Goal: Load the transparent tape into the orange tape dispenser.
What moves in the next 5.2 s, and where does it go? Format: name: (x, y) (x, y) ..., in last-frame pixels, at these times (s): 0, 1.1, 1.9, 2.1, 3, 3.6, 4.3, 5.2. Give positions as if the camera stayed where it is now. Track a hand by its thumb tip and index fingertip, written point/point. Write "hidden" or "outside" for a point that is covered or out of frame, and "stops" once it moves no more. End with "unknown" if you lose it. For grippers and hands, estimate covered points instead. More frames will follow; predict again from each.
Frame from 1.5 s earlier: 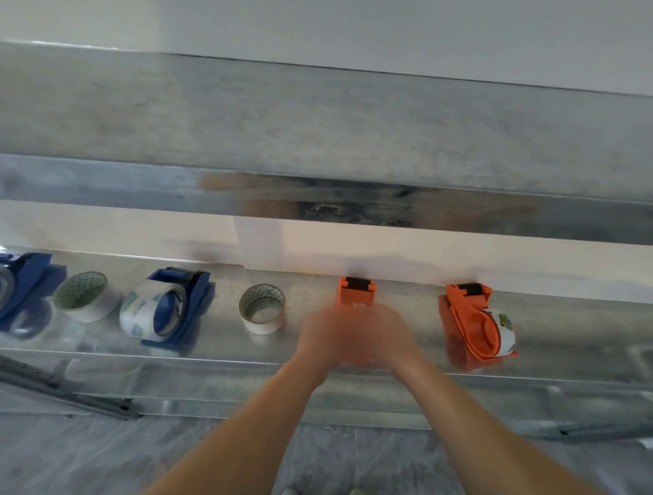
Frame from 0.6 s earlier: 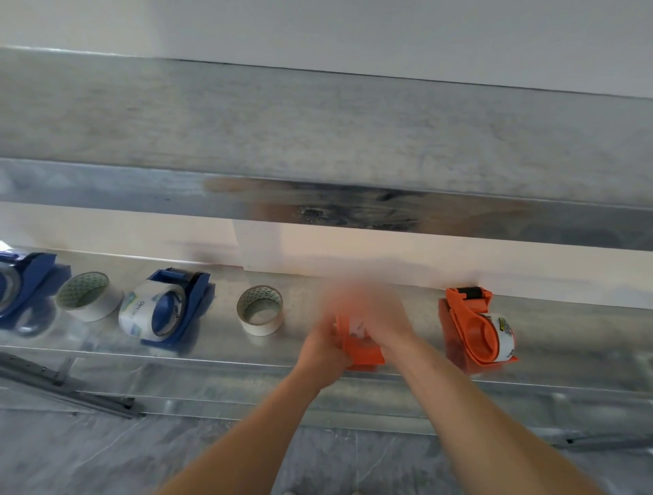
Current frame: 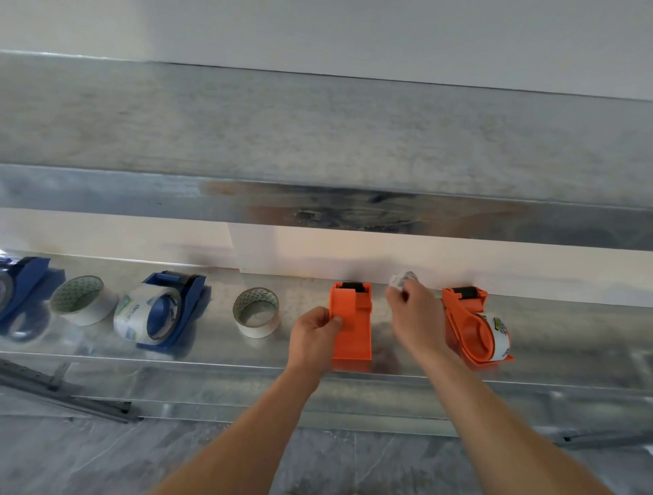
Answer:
empty tape core: (402, 284) (396, 323) (418, 331) stops
left hand: (341, 321)/(341, 332) (336, 327)/(339, 335) (338, 351)/(342, 351) (337, 344)/(331, 321) (341, 328)/(330, 299) (480, 390)/(463, 346) outside outside
right hand: (391, 285)/(393, 303) (391, 315)/(387, 311) (373, 318)/(366, 313) (372, 318)/(366, 312) (379, 317)/(382, 318) (513, 368)/(501, 374) outside outside

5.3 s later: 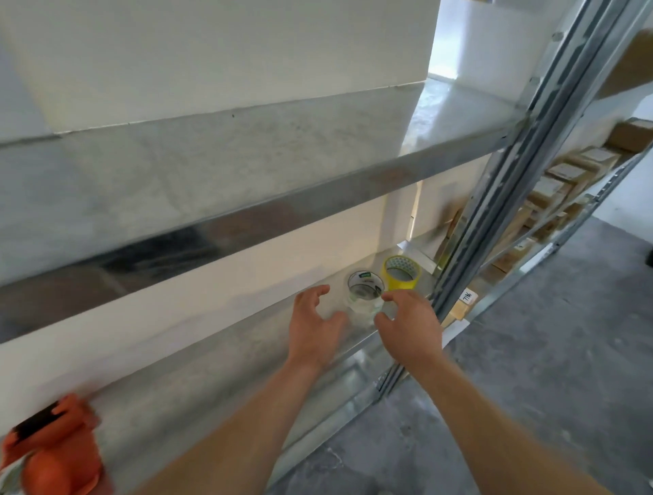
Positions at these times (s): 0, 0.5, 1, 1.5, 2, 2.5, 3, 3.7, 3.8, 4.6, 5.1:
transparent tape roll: (364, 291) (364, 291) (359, 286) (349, 280) (321, 288) (234, 369) outside outside outside outside outside
left hand: (341, 311)/(329, 286) (343, 291)/(326, 275) (341, 287)/(323, 274) (334, 289)/(313, 278) (311, 304)/(281, 294) (202, 409)/(168, 392) outside unknown
right hand: (382, 312)/(384, 294) (367, 307)/(368, 299) (373, 304)/(360, 301) (352, 275)/(350, 283) (322, 281)/(321, 294) (241, 356)/(252, 374) outside outside outside outside outside

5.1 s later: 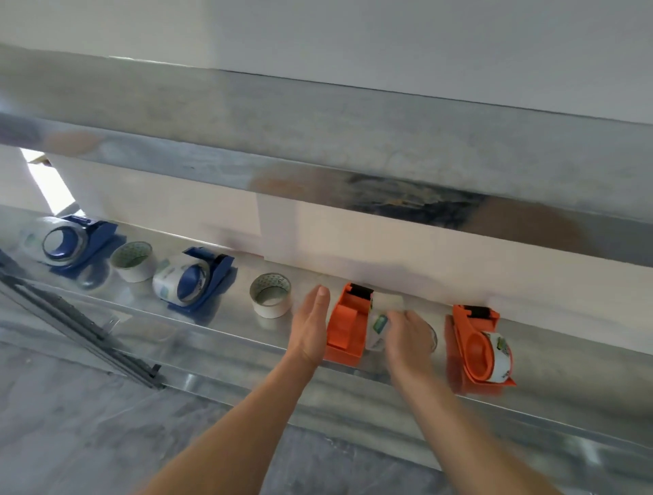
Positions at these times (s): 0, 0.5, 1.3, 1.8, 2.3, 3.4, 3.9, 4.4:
orange tape dispenser: (348, 322) (352, 321) (348, 324) (349, 324) (350, 325) (350, 320) (357, 321) (346, 305)
transparent tape roll: (384, 320) (368, 332) (362, 332) (375, 307) (368, 307) (344, 297) (347, 313) (318, 307)
left hand: (326, 283)/(322, 281) (340, 300)/(344, 308) (338, 293)/(342, 273) (337, 291)/(340, 275) (340, 291)/(344, 274) (340, 302)/(349, 281) (337, 322)/(344, 291) (298, 302)/(298, 299)
right hand: (393, 315)/(386, 324) (377, 322)/(369, 330) (371, 320)/(363, 327) (390, 296)/(378, 300) (379, 298)/(371, 300) (352, 302)/(335, 302) (368, 313)/(356, 317) (346, 320)/(356, 310)

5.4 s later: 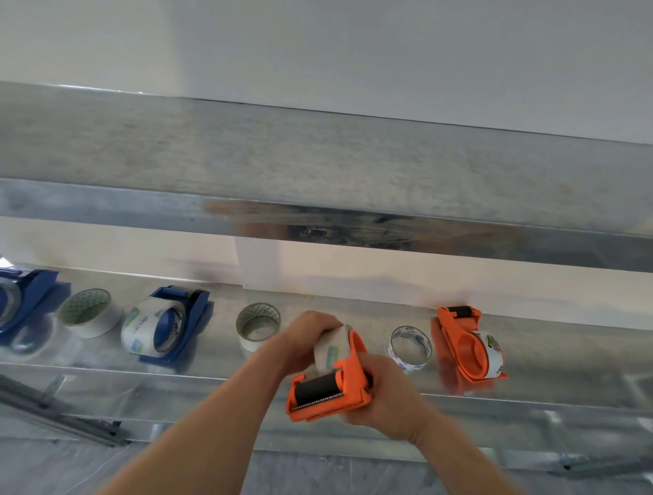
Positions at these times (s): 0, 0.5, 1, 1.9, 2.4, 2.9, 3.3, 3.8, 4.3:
orange tape dispenser: (335, 381) (336, 384) (332, 384) (337, 361) (328, 364) (331, 367) (350, 369) (354, 372) (336, 366)
transparent tape roll: (333, 351) (333, 356) (328, 355) (330, 332) (324, 336) (330, 337) (347, 339) (349, 341) (334, 337)
left hand: (339, 329)/(339, 338) (335, 316)/(350, 326) (331, 316)/(342, 323) (335, 299)/(347, 303) (328, 301)/(339, 306) (337, 306)/(355, 316) (351, 304)/(366, 312) (352, 306)/(372, 316) (338, 302)/(349, 311)

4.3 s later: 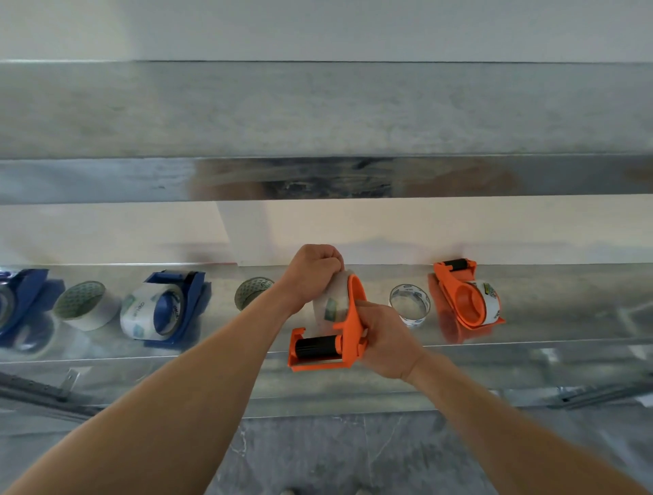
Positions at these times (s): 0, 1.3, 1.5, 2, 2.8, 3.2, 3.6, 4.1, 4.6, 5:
orange tape dispenser: (337, 328) (351, 301) (348, 302) (347, 309) (337, 308) (335, 310) (336, 306) (343, 292) (338, 264) (338, 263)
left hand: (332, 266)/(343, 273) (311, 223)/(322, 230) (305, 220)/(313, 228) (293, 223)/(301, 229) (291, 224)/(300, 231) (285, 213)/(291, 222) (296, 219)/(305, 226) (330, 251)/(329, 260) (339, 290)/(345, 277) (335, 295)/(350, 286)
right hand: (338, 336)/(342, 328) (356, 328)/(355, 299) (355, 330)/(354, 303) (350, 336)/(352, 309) (339, 331)/(341, 305) (336, 334)/(338, 308) (334, 323)/(340, 308) (327, 295)/(330, 296) (348, 273)/(344, 283) (347, 259)/(331, 276)

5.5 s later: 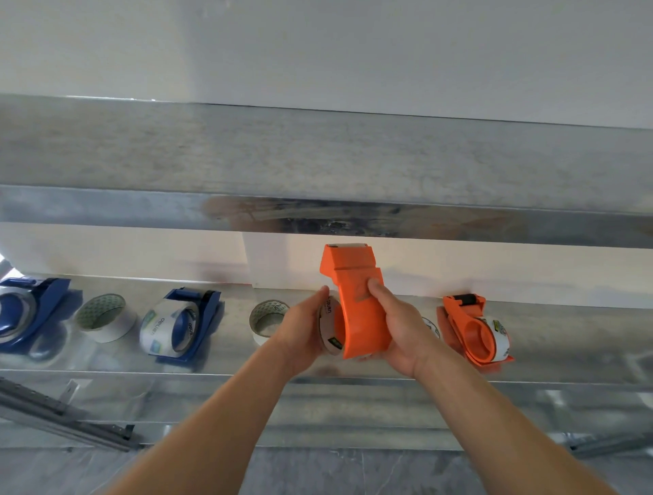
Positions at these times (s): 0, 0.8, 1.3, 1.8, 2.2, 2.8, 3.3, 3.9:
orange tape dispenser: (357, 301) (362, 301) (348, 299) (350, 309) (347, 327) stops
transparent tape roll: (332, 324) (351, 329) (339, 325) (350, 316) (349, 330) stops
left hand: (323, 288)/(349, 304) (337, 298)/(345, 313) (332, 293)/(320, 302) (333, 311)/(346, 299) (335, 325)/(346, 311) (340, 324)/(344, 308) (341, 319)/(343, 307) (334, 283)/(337, 297)
right hand: (369, 278)/(349, 293) (373, 283)/(362, 305) (357, 288)/(354, 312) (358, 314)/(352, 306) (357, 327)/(353, 335) (360, 327)/(358, 331) (364, 330)/(359, 336) (381, 312)/(376, 326)

